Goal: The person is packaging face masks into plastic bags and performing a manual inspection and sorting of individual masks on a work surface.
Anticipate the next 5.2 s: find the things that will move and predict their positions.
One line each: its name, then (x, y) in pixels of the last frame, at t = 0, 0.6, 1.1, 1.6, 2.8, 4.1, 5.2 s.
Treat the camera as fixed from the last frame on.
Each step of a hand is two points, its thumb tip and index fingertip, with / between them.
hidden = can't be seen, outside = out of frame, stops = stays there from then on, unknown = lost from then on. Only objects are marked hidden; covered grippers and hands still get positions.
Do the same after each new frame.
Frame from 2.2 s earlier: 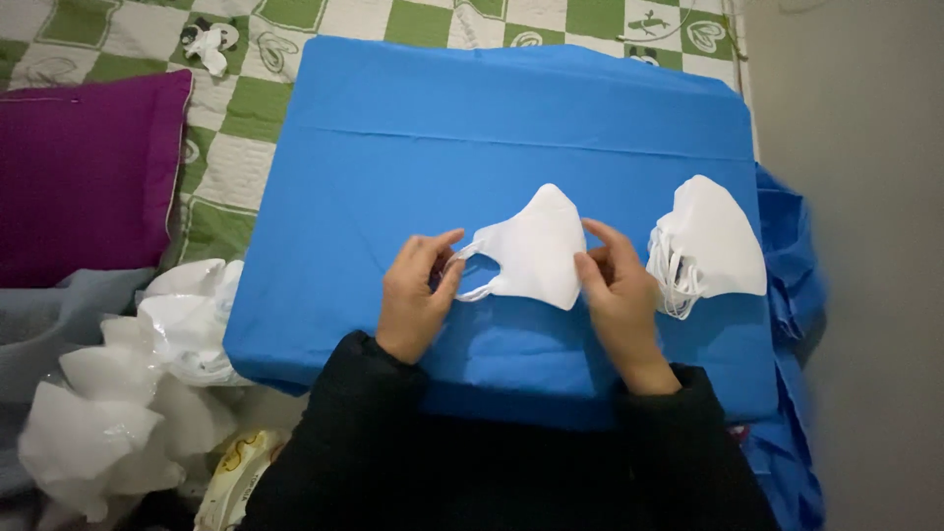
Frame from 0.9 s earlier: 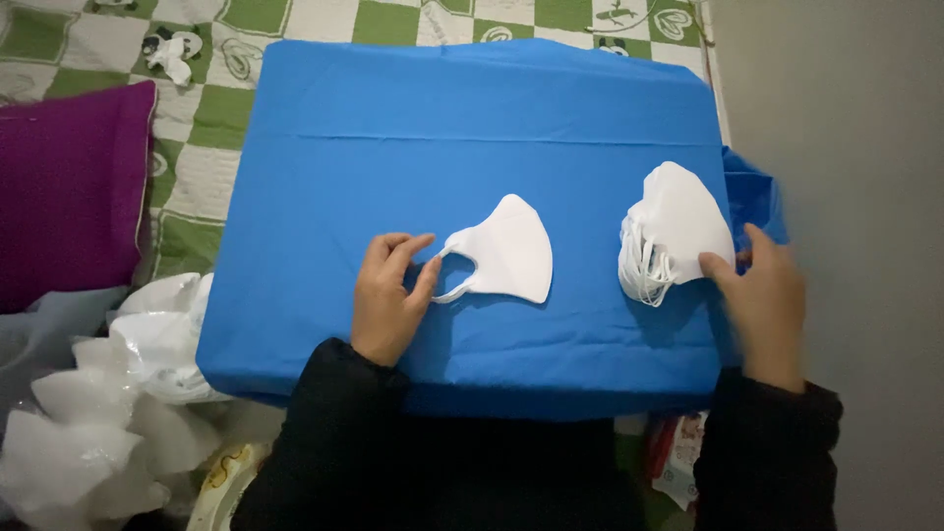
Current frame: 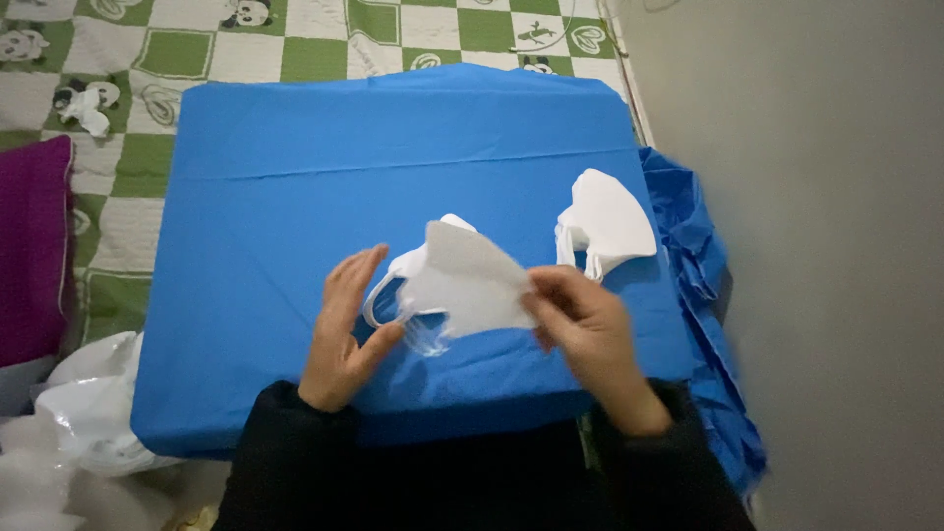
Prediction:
left hand: (406, 320)/(379, 249) (383, 299)/(382, 265) (384, 300)/(384, 268) (386, 303)/(384, 271) (379, 296)/(366, 262) (381, 295)/(374, 266) (379, 295)/(372, 268)
right hand: (532, 302)/(528, 278) (490, 294)/(488, 254) (491, 293)/(485, 261) (491, 298)/(485, 268) (634, 236)/(646, 225) (616, 236)/(636, 218) (647, 228)/(653, 207)

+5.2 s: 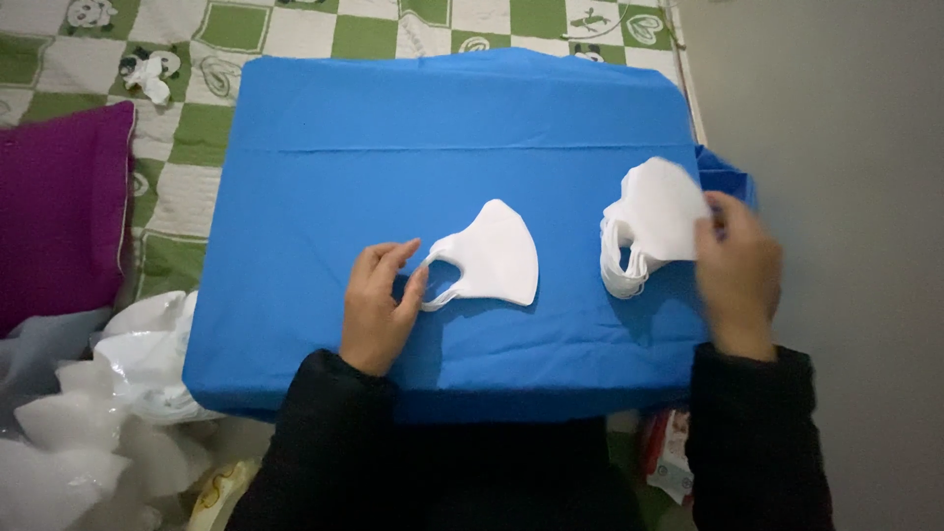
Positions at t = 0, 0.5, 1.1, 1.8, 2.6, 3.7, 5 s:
white face mask: (665, 211) (536, 247) (499, 255) (499, 258) (499, 258) (499, 258) hidden
white face mask: hidden (658, 212) (658, 212) (658, 212) (658, 212) (656, 210) (493, 256)
left hand: (423, 270)/(417, 242) (445, 304)/(422, 225) (425, 271)/(428, 238) (431, 271)/(420, 245) (426, 271)/(418, 245) (426, 273)/(417, 244) (432, 280)/(433, 247)
right hand: (701, 222)/(710, 200) (584, 287)/(604, 225) (537, 267)/(531, 233) (639, 247)/(647, 226) (670, 240)/(702, 204) (673, 241)/(696, 194) (532, 275)/(522, 254)

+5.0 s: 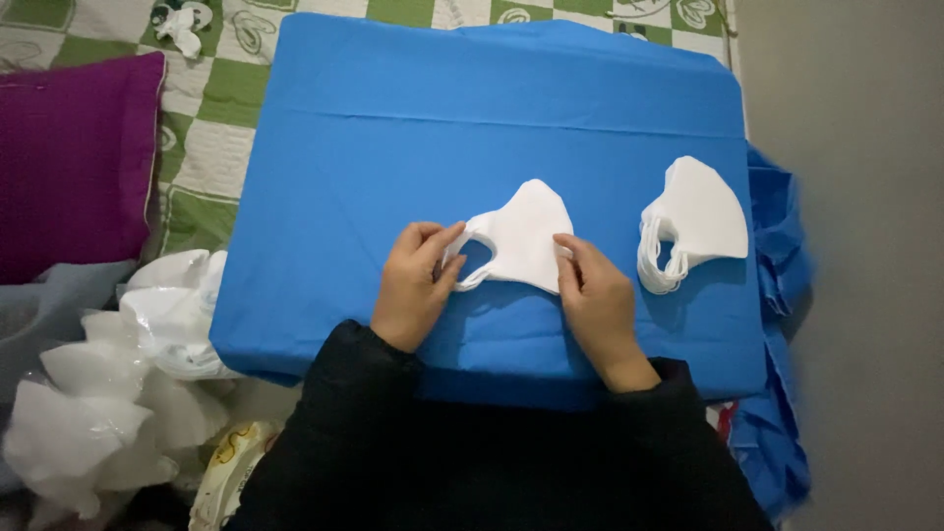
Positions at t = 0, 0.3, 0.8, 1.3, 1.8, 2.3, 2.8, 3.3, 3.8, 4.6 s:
white face mask: (704, 211) (704, 211) (704, 211) (701, 206) (609, 226) (536, 235) (527, 240) stops
left hand: (460, 258)/(464, 225) (455, 253)/(461, 227) (458, 252)/(451, 222) (456, 252)/(449, 222) (484, 282)/(465, 206) (455, 250)/(459, 213) (459, 259)/(460, 226) (460, 255)/(454, 222) (458, 255)/(451, 223) (461, 254)/(447, 214)
right hand: (563, 261)/(554, 238) (561, 262)/(552, 240) (729, 234)/(762, 212) (714, 227)/(745, 203) (659, 249)/(668, 232) (574, 253)/(584, 215) (562, 253)/(556, 230) (604, 251)/(603, 227) (721, 229)/(762, 201) (742, 224)/(745, 218)

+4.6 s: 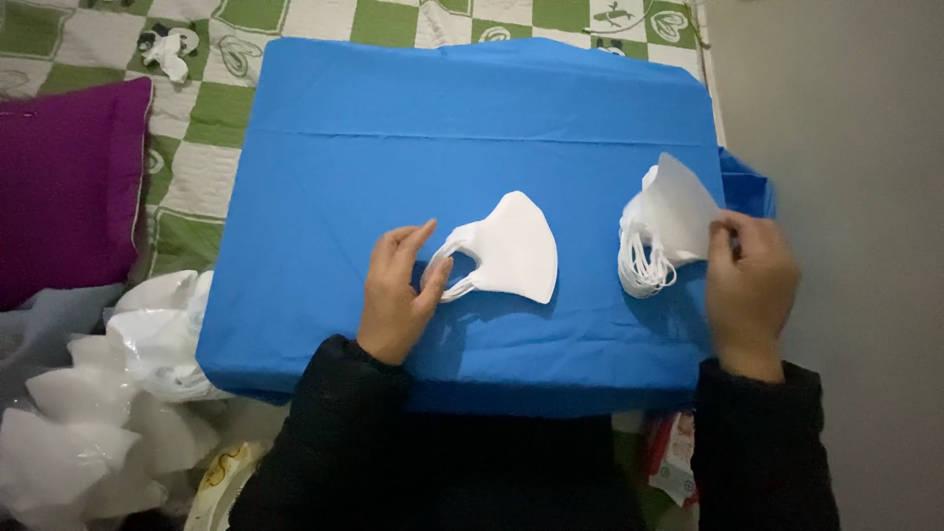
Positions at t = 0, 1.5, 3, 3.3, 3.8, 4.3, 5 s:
white face mask: (681, 211) (513, 245) (518, 246) (518, 246) hidden hidden hidden
white face mask: hidden (678, 211) (678, 211) (683, 209) (567, 238) (521, 240) (513, 245)
left hand: (447, 264)/(433, 226) (454, 268)/(444, 235) (447, 263)/(436, 236) (447, 263)/(435, 234) (488, 282)/(461, 203) (451, 245)/(456, 214) (450, 254)/(455, 221)
right hand: (717, 228)/(720, 221) (547, 265)/(541, 239) (679, 227)/(710, 204) (715, 213)/(716, 220) (626, 256)/(623, 240) (561, 254)/(565, 214) (552, 260)/(544, 228)

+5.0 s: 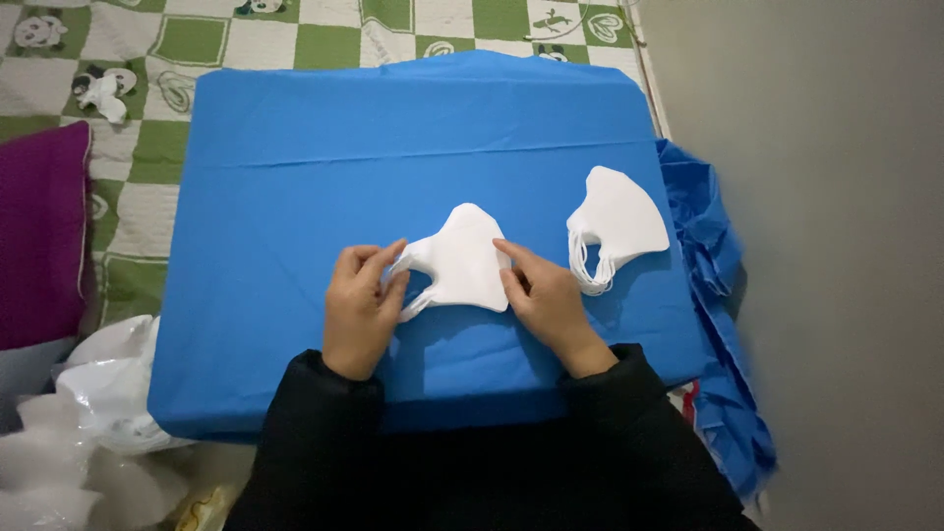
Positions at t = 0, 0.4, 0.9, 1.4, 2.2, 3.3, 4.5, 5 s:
white face mask: (622, 215) (622, 215) (622, 215) (622, 215) (625, 209) (466, 263) stops
right hand: (505, 272)/(493, 242) (514, 268)/(505, 238) (620, 229)/(650, 191) (615, 235)/(643, 199) (656, 210)/(650, 214) (509, 268)/(506, 235) (606, 228)/(613, 201) (614, 236)/(647, 199)

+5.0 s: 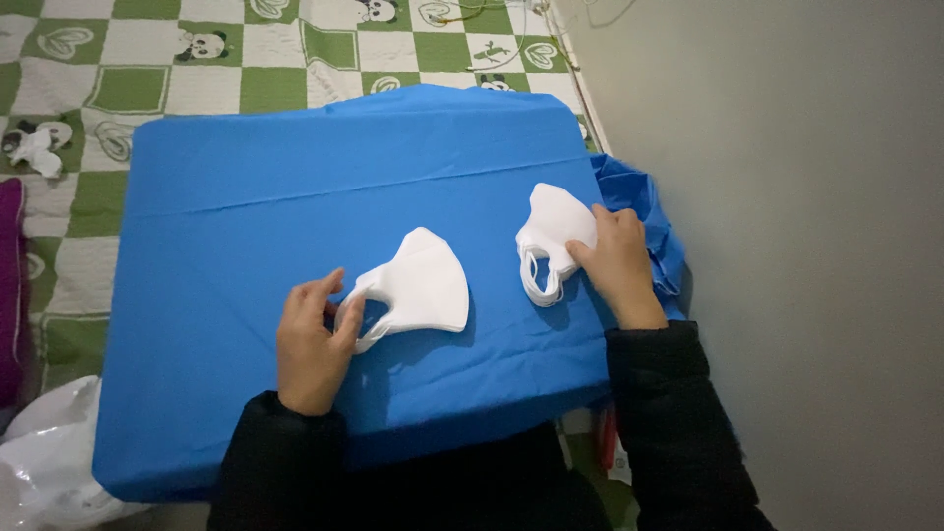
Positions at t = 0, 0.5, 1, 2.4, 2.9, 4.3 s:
white face mask: (559, 223) (559, 223) (564, 219) (427, 285) (429, 284) hidden
white face mask: hidden hidden hidden (564, 230) (564, 230) (452, 271)
left hand: (361, 302)/(342, 274) (359, 300)/(341, 274) (357, 299)/(338, 267) (368, 313)/(364, 274) (368, 311)/(357, 273) (375, 331)/(321, 251)
right hand: (567, 246)/(594, 208) (568, 244)/(590, 208) (594, 218)/(593, 221) (462, 289)/(447, 264) (498, 276)/(491, 253) (506, 290)/(506, 248)

